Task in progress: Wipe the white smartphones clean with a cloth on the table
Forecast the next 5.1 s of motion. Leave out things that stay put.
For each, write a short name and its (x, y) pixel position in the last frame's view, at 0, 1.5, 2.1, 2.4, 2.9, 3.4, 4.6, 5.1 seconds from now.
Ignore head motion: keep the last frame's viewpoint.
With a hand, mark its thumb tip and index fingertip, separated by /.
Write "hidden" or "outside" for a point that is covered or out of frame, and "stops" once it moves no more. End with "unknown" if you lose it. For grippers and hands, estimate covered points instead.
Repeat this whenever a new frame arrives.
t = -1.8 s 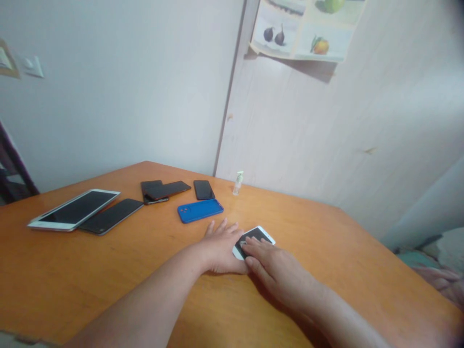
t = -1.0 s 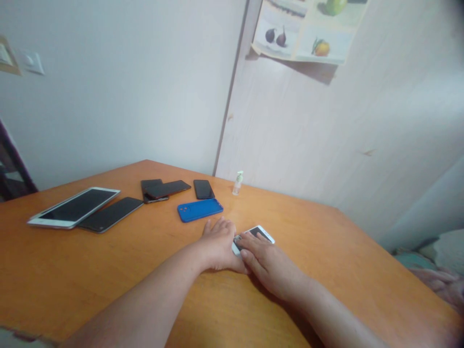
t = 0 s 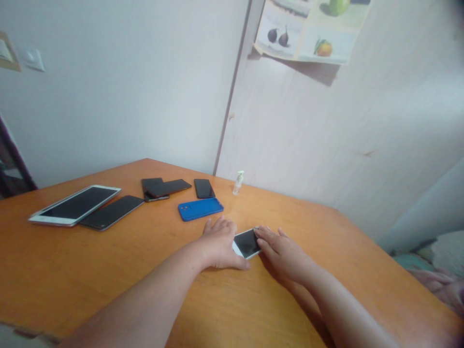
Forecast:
left hand: (251, 270)/(237, 239) (249, 255)/(245, 242) stops
right hand: (260, 242)/(253, 233) (260, 252)/(252, 240) (262, 245)/(258, 233) (260, 249)/(254, 236) (258, 249)/(255, 236) (260, 249)/(257, 244) (268, 244)/(262, 240) (270, 257)/(263, 247)

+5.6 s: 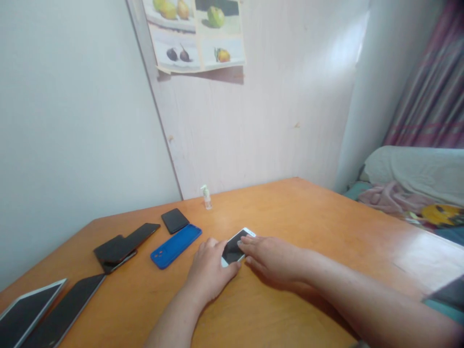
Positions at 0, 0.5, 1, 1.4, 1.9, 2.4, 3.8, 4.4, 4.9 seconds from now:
left hand: (238, 264)/(233, 250) (238, 263)/(232, 253) (237, 263)/(232, 255) (238, 263)/(232, 253) (239, 263)/(232, 252) (231, 268)/(220, 260) (234, 267)/(223, 248) (234, 269)/(223, 252) (232, 270)/(224, 258)
right hand: (248, 261)/(240, 251) (245, 257)/(240, 248) (241, 259)/(237, 256) (241, 251)/(237, 247) (237, 252)/(232, 247) (233, 257)/(230, 250) (228, 266)/(218, 251) (233, 273)/(224, 252) (236, 298)/(221, 257)

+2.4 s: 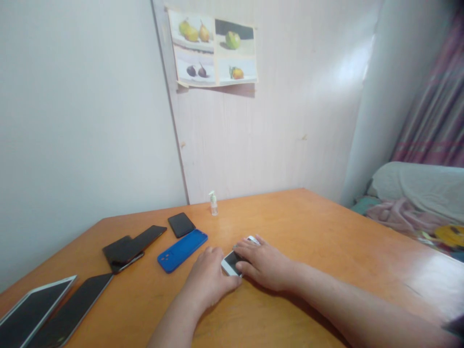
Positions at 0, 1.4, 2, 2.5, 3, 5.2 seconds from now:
white smartphone: (236, 258) (241, 253) (240, 255) (245, 254) (246, 254) (243, 260)
small grey-white cloth: hidden hidden hidden (232, 262) (239, 267) (252, 257)
left hand: (236, 276)/(225, 268) (239, 276)/(229, 256) (240, 278)/(229, 259) (237, 279)/(229, 266) (236, 280)/(231, 267) (252, 259)/(254, 256)
right hand: (239, 265)/(236, 258) (234, 275)/(224, 258) (240, 282)/(230, 259) (243, 308)/(228, 265) (262, 324)/(237, 267) unknown

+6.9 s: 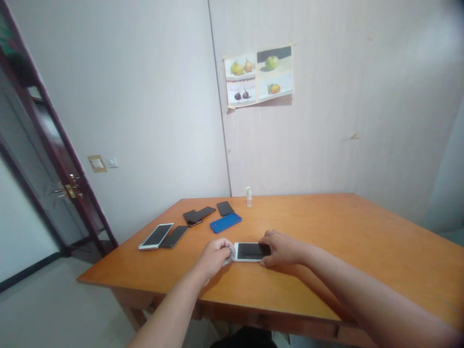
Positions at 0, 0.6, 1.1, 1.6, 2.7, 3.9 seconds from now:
small grey-white cloth: (231, 253) (237, 254) (236, 249) hidden hidden (250, 249)
left hand: (230, 252)/(235, 252) (234, 254)/(240, 255) (237, 250)/(241, 253) (249, 262)/(246, 251) (269, 276)/(255, 252) (265, 274)/(253, 250)

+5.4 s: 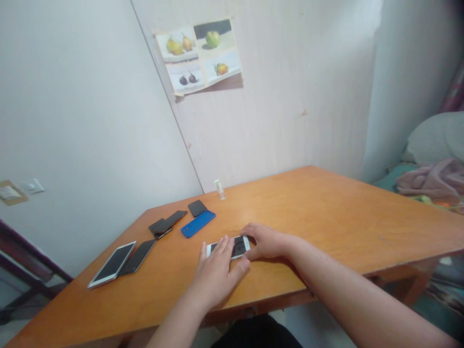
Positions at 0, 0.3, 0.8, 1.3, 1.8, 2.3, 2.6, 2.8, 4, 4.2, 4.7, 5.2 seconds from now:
small grey-white cloth: hidden hidden hidden hidden hidden hidden hidden (223, 246) (241, 241) (245, 240) (214, 258) hidden
left hand: (249, 264)/(237, 242) (255, 266)/(241, 240) (256, 262)/(244, 238) (258, 254)/(245, 234) (259, 261)/(244, 238) (251, 260)/(231, 240) (266, 257)/(250, 234) (240, 273)/(228, 247) (244, 290)/(232, 251) (266, 288)/(252, 245) (226, 301)/(220, 259) (261, 288)/(250, 247)

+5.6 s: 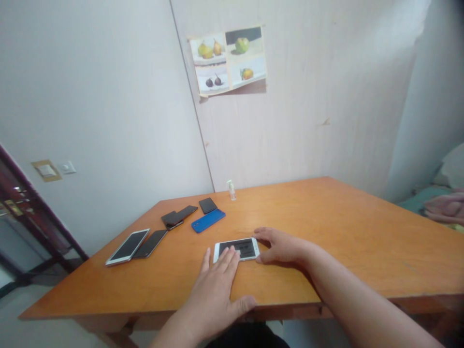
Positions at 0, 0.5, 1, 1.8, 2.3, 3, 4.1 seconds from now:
left hand: (247, 293)/(239, 252) (239, 282)/(229, 250) (242, 280)/(230, 246) (249, 287)/(240, 248) (253, 291)/(246, 251) (254, 290)/(248, 251) (257, 264)/(244, 241)

